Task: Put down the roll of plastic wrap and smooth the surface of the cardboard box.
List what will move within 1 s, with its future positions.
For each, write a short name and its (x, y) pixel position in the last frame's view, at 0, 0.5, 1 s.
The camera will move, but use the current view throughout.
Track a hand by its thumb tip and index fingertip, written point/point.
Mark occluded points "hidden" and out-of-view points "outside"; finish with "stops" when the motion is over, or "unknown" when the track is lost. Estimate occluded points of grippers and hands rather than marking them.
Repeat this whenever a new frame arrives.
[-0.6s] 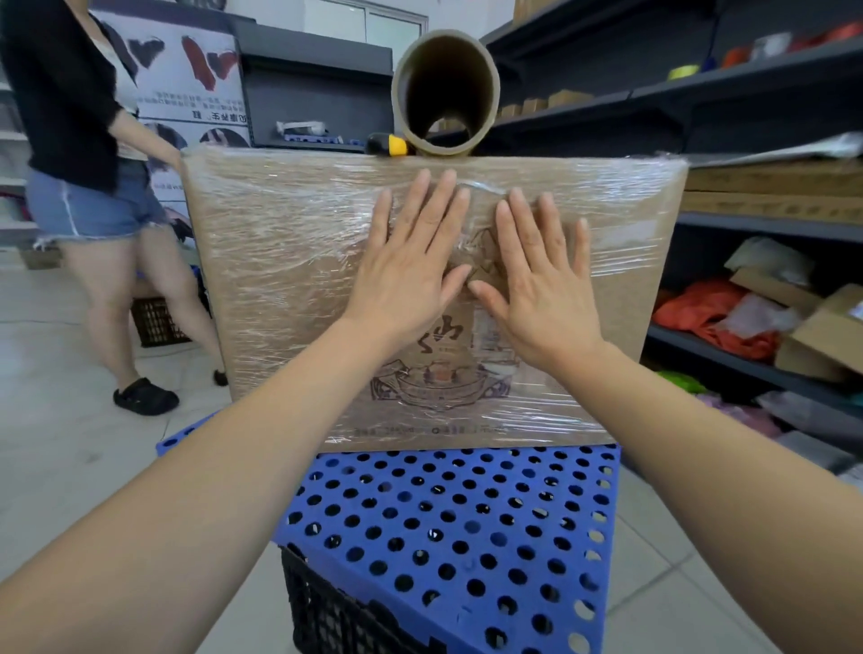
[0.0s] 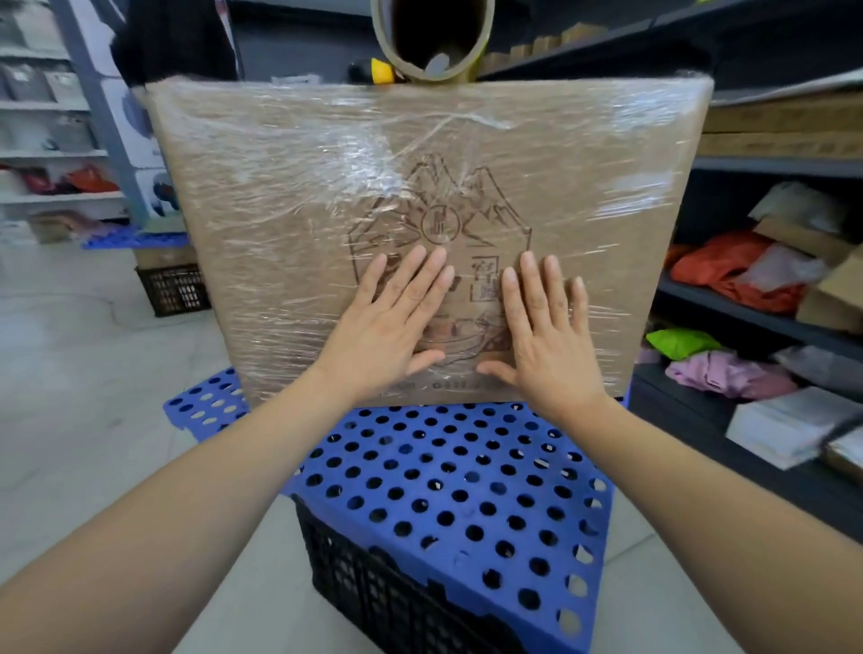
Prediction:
left hand: (445, 347)/(444, 262) (414, 382)/(423, 280) (402, 214)/(373, 128)
right hand: (478, 360)/(514, 265) (470, 381)/(481, 278) (435, 228)/(466, 145)

